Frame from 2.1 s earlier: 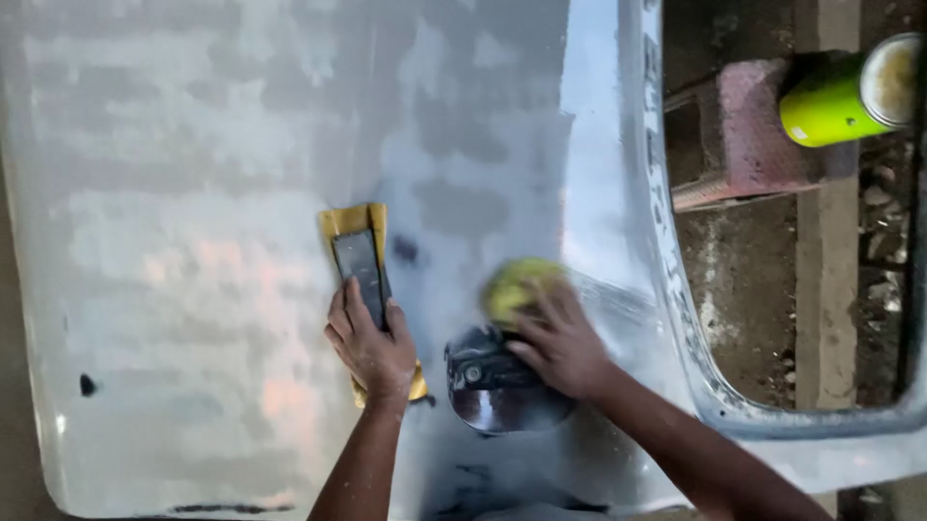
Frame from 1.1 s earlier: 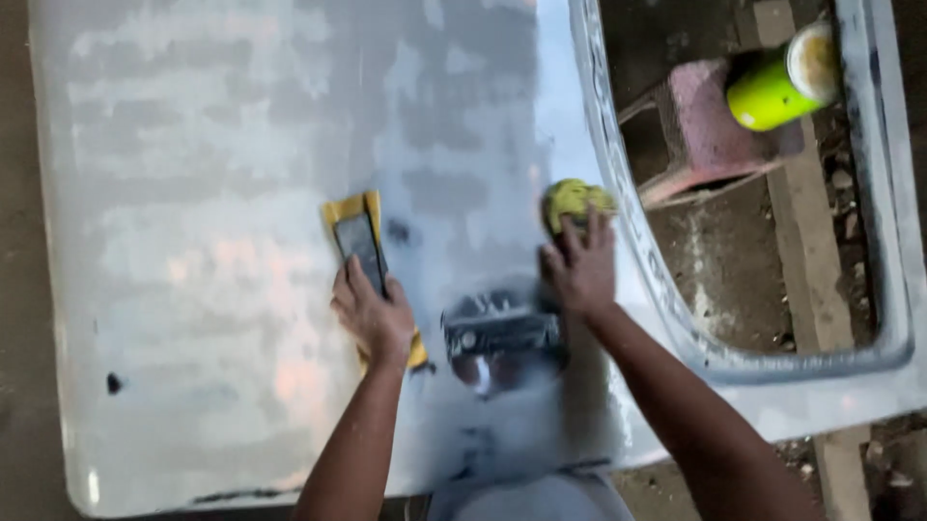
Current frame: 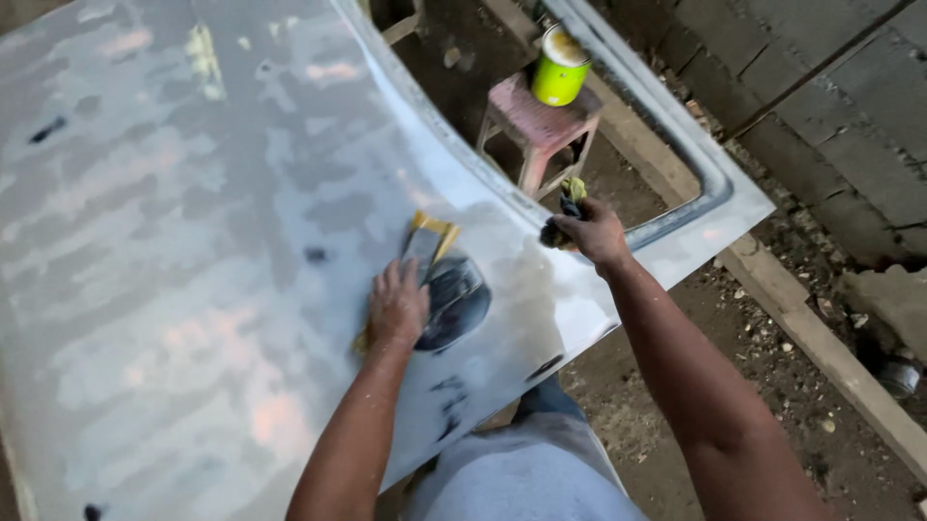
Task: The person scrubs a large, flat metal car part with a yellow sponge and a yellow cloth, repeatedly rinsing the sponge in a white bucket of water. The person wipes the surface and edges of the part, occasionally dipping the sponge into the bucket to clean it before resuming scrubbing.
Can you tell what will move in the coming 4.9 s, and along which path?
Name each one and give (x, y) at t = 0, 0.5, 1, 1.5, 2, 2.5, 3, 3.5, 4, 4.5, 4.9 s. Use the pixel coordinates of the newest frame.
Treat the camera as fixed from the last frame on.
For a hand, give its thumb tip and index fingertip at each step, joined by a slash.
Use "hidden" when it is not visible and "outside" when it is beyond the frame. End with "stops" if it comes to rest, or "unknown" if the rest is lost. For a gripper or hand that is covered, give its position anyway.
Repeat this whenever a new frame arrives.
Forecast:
yellow and grey cloth: (565, 214) (602, 135) (668, 76) (632, 73) (607, 76) (634, 66) (615, 83) (598, 100) (563, 165) (545, 209) (533, 251)
left hand: (427, 289)/(413, 257) (624, 93)/(569, 86) (695, 67)/(701, 58) (661, 55)/(647, 67) (637, 46)/(619, 56) (675, 47)/(672, 47) (623, 38)/(611, 78) (581, 50)/(581, 78) (565, 188)/(552, 161) (509, 214)/(514, 216) (495, 262)/(485, 245)
right hand: (560, 218)/(568, 208) (619, 129)/(608, 121) (653, 113)/(627, 95) (597, 124)/(592, 117) (614, 122)/(600, 98) (592, 119)/(591, 124) (583, 124)/(583, 118) (587, 117)/(600, 96) (570, 153)/(569, 145) (600, 185)/(582, 163) (569, 201)/(580, 161)

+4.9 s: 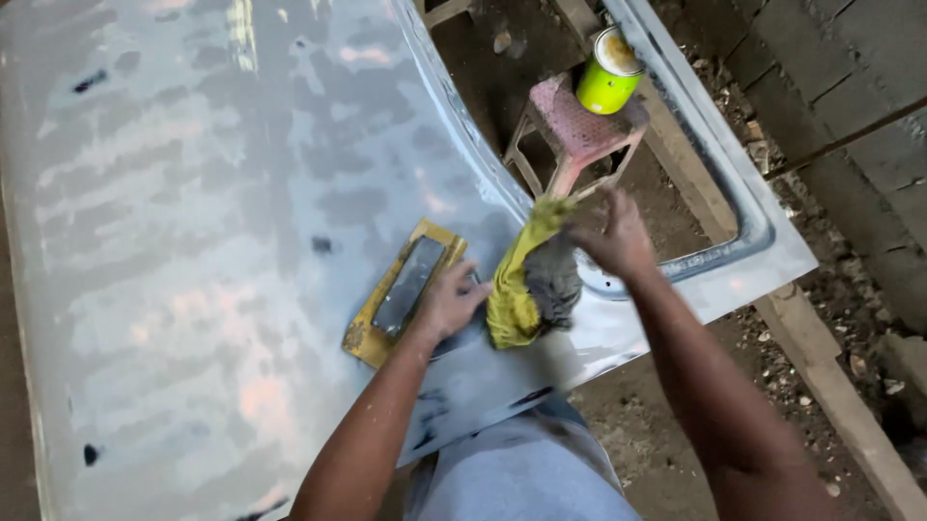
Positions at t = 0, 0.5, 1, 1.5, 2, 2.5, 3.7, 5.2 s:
yellow and grey cloth: (533, 278) (506, 300) (503, 271) (435, 139) (521, 240) (398, 140) (349, 357) (543, 339)
sanding block with yellow sandpaper: (407, 292) (407, 289) (361, 248) (338, 231) (335, 227) (329, 229) (256, 362) (410, 319)
left hand: (490, 284)/(485, 263) (425, 320)/(398, 270) (379, 270)/(362, 238) (356, 248)/(340, 224) (354, 245)/(339, 221) (351, 246)/(333, 222) (282, 377)/(255, 357) (420, 341)/(411, 311)
right hand: (578, 232)/(598, 192) (471, 324)/(477, 284) (472, 289)/(476, 246) (403, 140)/(419, 107) (487, 259)/(498, 220) (354, 174)/(358, 131) (327, 449)/(302, 414) (517, 355)/(526, 313)

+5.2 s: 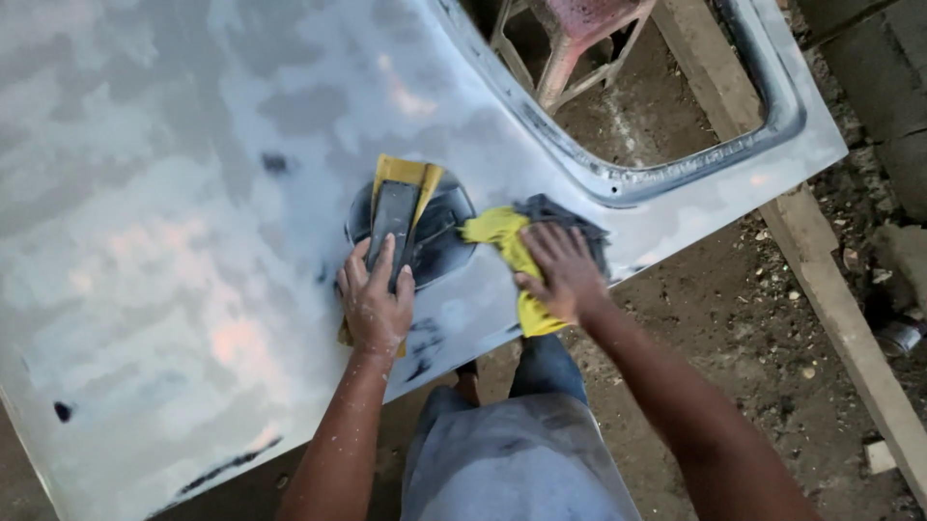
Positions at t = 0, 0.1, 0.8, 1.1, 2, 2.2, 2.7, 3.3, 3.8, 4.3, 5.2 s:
yellow and grey cloth: (542, 258) (568, 246) (570, 183) (666, 211) (656, 217) (675, 210) (805, 147) (799, 148) (696, 202) (804, 148) (797, 67)
sanding block with yellow sandpaper: (390, 246) (399, 237) (486, 184) (549, 174) (582, 190) (581, 189) (667, 185) (651, 176) (618, 191) (680, 204) (767, 156)
left hand: (405, 270)/(391, 238) (414, 262)/(401, 227) (501, 208)/(486, 175) (558, 208)/(554, 170) (585, 219)/(589, 182) (584, 220)/(589, 183) (664, 221)/(673, 185) (657, 208)/(655, 172) (619, 225)/(622, 187) (676, 235)/(686, 201) (772, 189)/(771, 152)
right hand: (514, 276)/(522, 230) (542, 257)/(554, 210) (526, 175)/(531, 135) (656, 225)/(648, 195) (612, 257)/(619, 217) (651, 231)/(659, 199) (786, 131)/(812, 112) (738, 177)/(768, 145) (650, 237)/(649, 195) (780, 159)/(804, 137) (788, 96)/(781, 68)

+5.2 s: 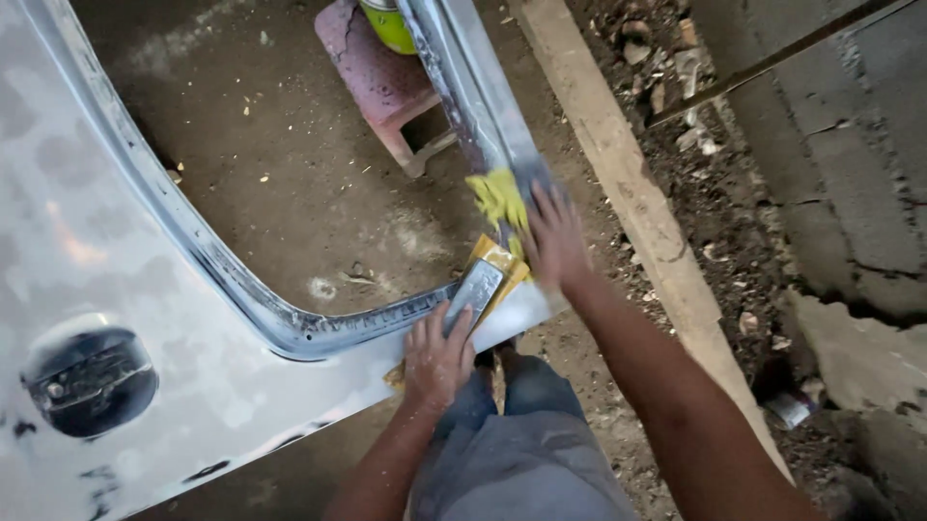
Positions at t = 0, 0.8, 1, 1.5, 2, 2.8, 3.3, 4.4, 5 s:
yellow and grey cloth: (514, 205) (534, 168) (519, 168) (511, 177) (481, 110) outside (457, 48) (538, 295) outside
sanding block with yellow sandpaper: (466, 307) (504, 214) (575, 156) (584, 133) (564, 68) outside (567, 5) (483, 109) (454, 63)
left hand: (468, 343)/(466, 305) (529, 243)/(499, 217) (601, 181)/(570, 158) (558, 191)/(524, 152) (526, 105)/(497, 79) outside (525, 89)/(486, 65) (558, 309)/(549, 290) outside
right hand: (513, 232)/(516, 197) (532, 168)/(529, 127) (574, 154)/(553, 152) (575, 124)/(569, 129) (550, 70)/(543, 70) outside (554, 10)/(547, 19) (467, 114)/(476, 99) outside

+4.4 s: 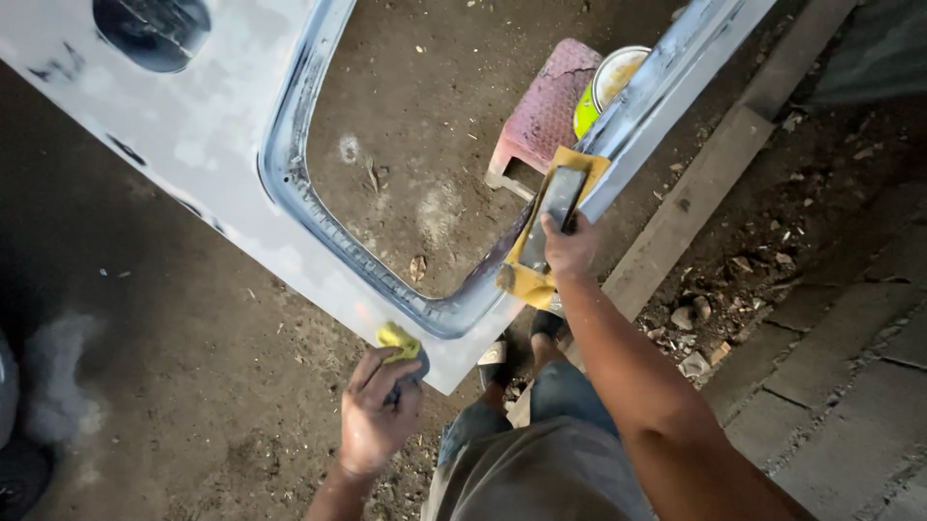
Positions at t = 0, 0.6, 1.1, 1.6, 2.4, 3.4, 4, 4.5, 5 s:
yellow and grey cloth: (400, 356) (665, 228) outside outside outside hidden (845, 75) (739, 109) (710, 114)
sanding block with yellow sandpaper: (552, 224) (571, 186) stops
left hand: (400, 376)/(411, 361) (675, 235)/(691, 207) outside outside outside outside (858, 88)/(813, 65) (712, 150)/(681, 101) (687, 133)/(658, 119)
right hand: (541, 214)/(559, 213) (675, 209)/(637, 205) outside outside/(920, 60) outside/(924, 61) (836, 116)/(863, 92) (833, 108)/(851, 88) (756, 80)/(758, 67) (766, 56)/(805, 19)

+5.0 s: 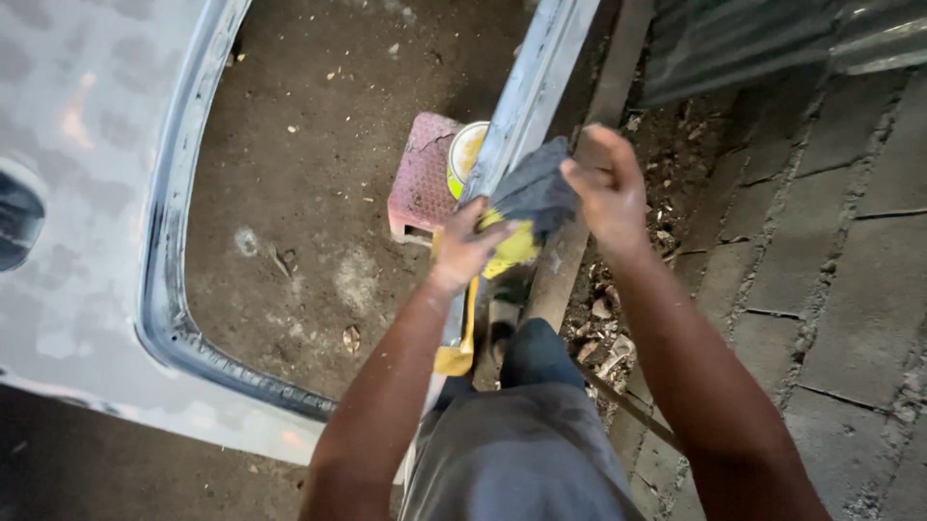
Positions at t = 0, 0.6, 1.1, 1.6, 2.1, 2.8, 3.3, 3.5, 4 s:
yellow and grey cloth: (527, 210) (521, 177) (496, 172) (474, 227) (544, 27) outside (519, 154) (538, 87) outside
sanding block with yellow sandpaper: (458, 311) (453, 284) (441, 291) (441, 231) (472, 141) (503, 113) (497, 107) (512, 75) outside
left hand: (516, 225)/(498, 205) (490, 307)/(447, 254) (460, 303)/(438, 271) (459, 245)/(433, 215) (491, 156)/(462, 124) (517, 132)/(495, 97) (509, 125)/(486, 90) (527, 96)/(503, 57) outside
right hand: (551, 163)/(571, 126) (535, 166)/(537, 136) (475, 200)/(479, 169) (486, 247)/(469, 241) (537, 64)/(541, 31) outside (514, 184)/(507, 169) (543, 108)/(534, 104) outside

